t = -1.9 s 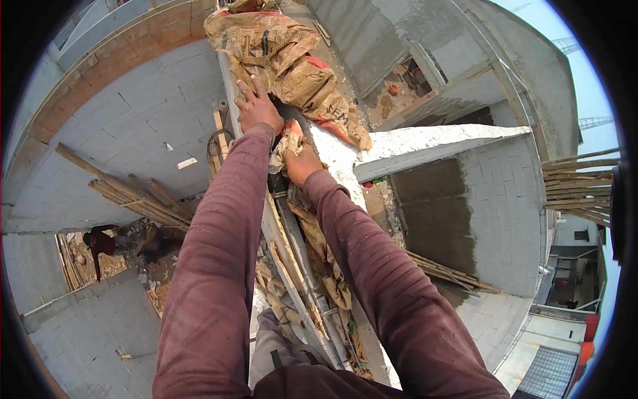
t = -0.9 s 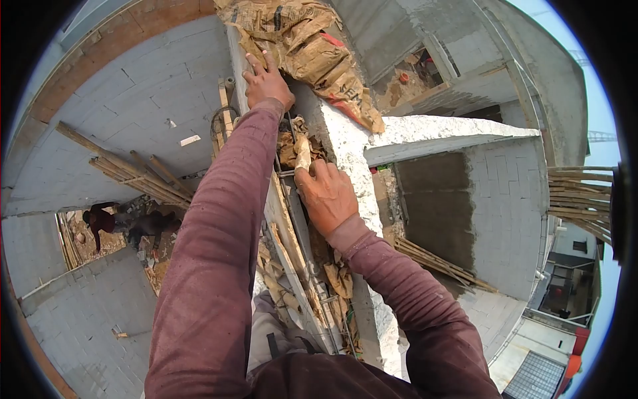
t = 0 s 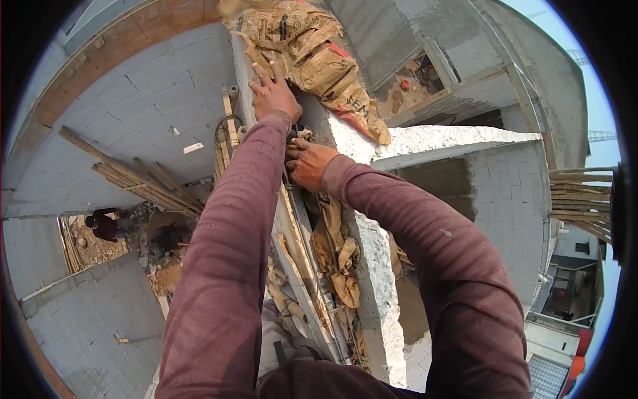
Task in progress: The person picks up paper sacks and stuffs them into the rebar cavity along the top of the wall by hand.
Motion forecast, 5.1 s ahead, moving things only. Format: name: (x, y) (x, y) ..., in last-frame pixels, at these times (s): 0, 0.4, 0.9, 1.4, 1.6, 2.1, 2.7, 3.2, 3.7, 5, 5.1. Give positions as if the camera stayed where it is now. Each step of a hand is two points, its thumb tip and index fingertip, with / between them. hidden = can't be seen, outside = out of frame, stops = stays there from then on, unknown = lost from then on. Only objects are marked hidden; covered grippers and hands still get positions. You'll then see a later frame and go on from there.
small crumpled brown paper sack: (301, 145) (296, 144) (309, 157) (309, 157) (309, 157) (309, 157) (309, 157) (309, 157) (309, 157) (303, 150) (302, 150)
right hand: (301, 181)/(299, 174) (292, 177)/(295, 171) (339, 144)/(347, 121) (318, 224)/(330, 214) (317, 190)/(310, 210) (326, 293)/(347, 278) (312, 141)/(292, 154) (293, 123)/(285, 132) (359, 176)/(391, 167) (361, 171)/(384, 166) (361, 173)/(384, 168)

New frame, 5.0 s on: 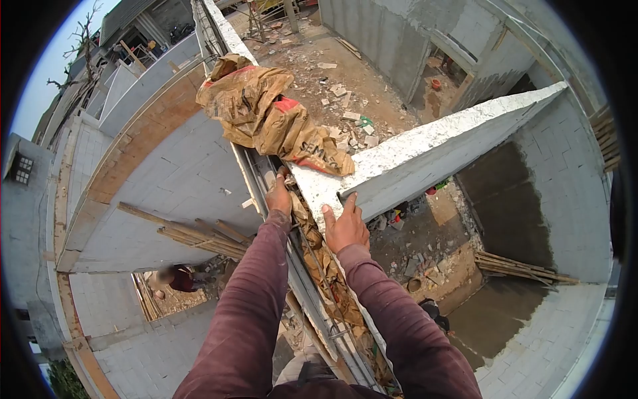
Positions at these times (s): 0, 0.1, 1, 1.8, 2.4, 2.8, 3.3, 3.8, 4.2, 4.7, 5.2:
small crumpled brown paper sack: (294, 198) (293, 198) (283, 184) (282, 181) (293, 196) stops
large brown paper cement sack: (269, 115) (269, 115) (269, 115) (269, 115) (269, 115) (269, 115) (259, 111) (239, 94) (244, 100) (244, 104) (243, 111)
left hand: (282, 173)/(284, 179) (280, 172)/(283, 181) (287, 175)/(284, 191) (282, 173)/(272, 188) (284, 167)/(281, 183) (284, 167)/(270, 168) (270, 137)/(257, 133) (228, 96)/(219, 95) (259, 130)/(246, 131) (257, 133)/(234, 124) (270, 146)/(262, 144)
right hand: (325, 208)/(357, 194) (325, 209)/(357, 195) (324, 210)/(355, 198) (324, 210)/(351, 203) (324, 207)/(351, 201) (324, 207)/(349, 204) (323, 208)/(348, 204) (322, 206)/(348, 204) (324, 206)/(348, 210) (322, 207)/(346, 213) (322, 205)/(347, 208)

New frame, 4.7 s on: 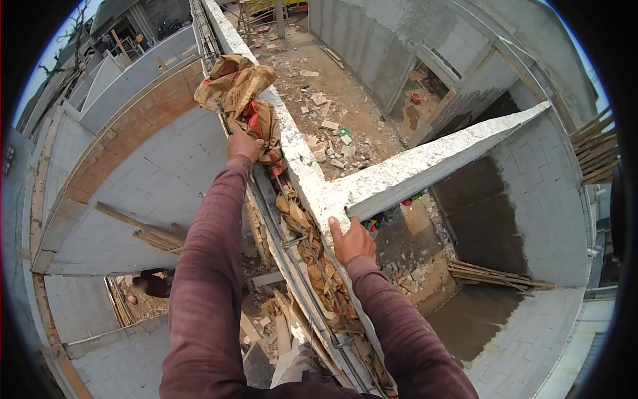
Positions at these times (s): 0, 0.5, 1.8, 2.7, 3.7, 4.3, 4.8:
large brown paper cement sack: (247, 108) (245, 115) (247, 118) (244, 119) (244, 123) (243, 123) (242, 118)
left hand: (261, 140)/(237, 128) (273, 154)/(263, 152) (260, 131)/(249, 119) (290, 185)/(277, 162) (255, 139)/(254, 134) (262, 149)/(264, 130) (272, 147)/(259, 141)

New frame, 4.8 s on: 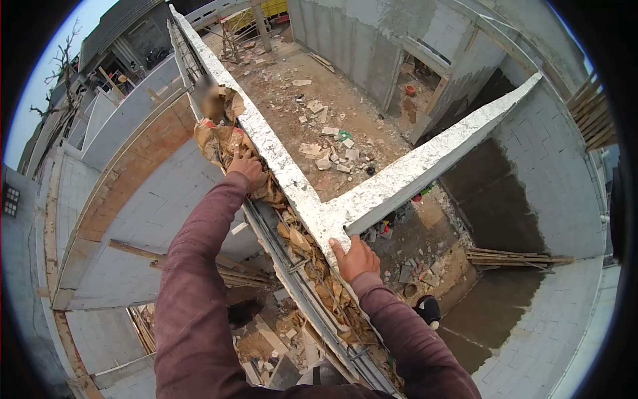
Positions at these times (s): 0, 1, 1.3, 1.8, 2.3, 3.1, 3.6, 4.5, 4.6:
large brown paper cement sack: (235, 148) (245, 157) (241, 154) (247, 156) (243, 154) (252, 162) (249, 160) (254, 167) (254, 164)
left hand: (266, 175)/(254, 170) (241, 136)/(243, 138) (241, 168)/(226, 169) (251, 159)/(250, 158) (243, 146)/(227, 146) (235, 134)/(236, 133) (232, 117)/(228, 114) (240, 139)/(237, 136) (240, 137)/(234, 133)

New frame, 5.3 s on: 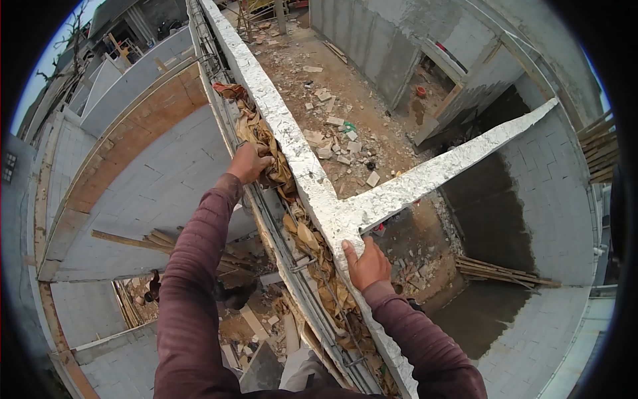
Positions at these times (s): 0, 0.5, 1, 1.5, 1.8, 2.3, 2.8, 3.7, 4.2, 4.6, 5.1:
large brown paper cement sack: (261, 143) (259, 136) (260, 144) (264, 144) (262, 144) (264, 147) (262, 148) (263, 148) (260, 145) (262, 150) (265, 158)
left hand: (272, 159)/(264, 156) (276, 162)/(264, 150) (253, 142)/(244, 141) (262, 131)/(255, 128) (256, 142)/(257, 137) (251, 136)/(254, 126) (265, 155)/(261, 150) (279, 146)/(271, 153) (275, 143)/(261, 146) (251, 123)/(250, 123) (246, 139)/(248, 136)

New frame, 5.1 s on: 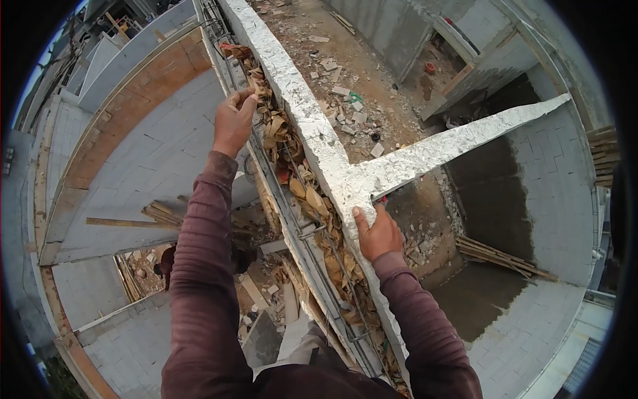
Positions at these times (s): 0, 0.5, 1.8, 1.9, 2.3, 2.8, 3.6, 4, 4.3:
left hand: (253, 98)/(254, 95) (326, 324)/(304, 303) (323, 336)/(315, 323) (323, 334)/(316, 321) (323, 337)/(319, 334) (323, 337)/(317, 330) (309, 328)/(293, 306) (310, 333)/(293, 305) (310, 320)/(370, 289)
right hand: (356, 210)/(375, 211) (353, 210)/(377, 205) (404, 382)/(414, 372) (371, 383)/(379, 374) (339, 359)/(345, 353) (360, 364)/(365, 355) (311, 339)/(319, 331) (339, 357)/(346, 348) (381, 324)/(390, 317)

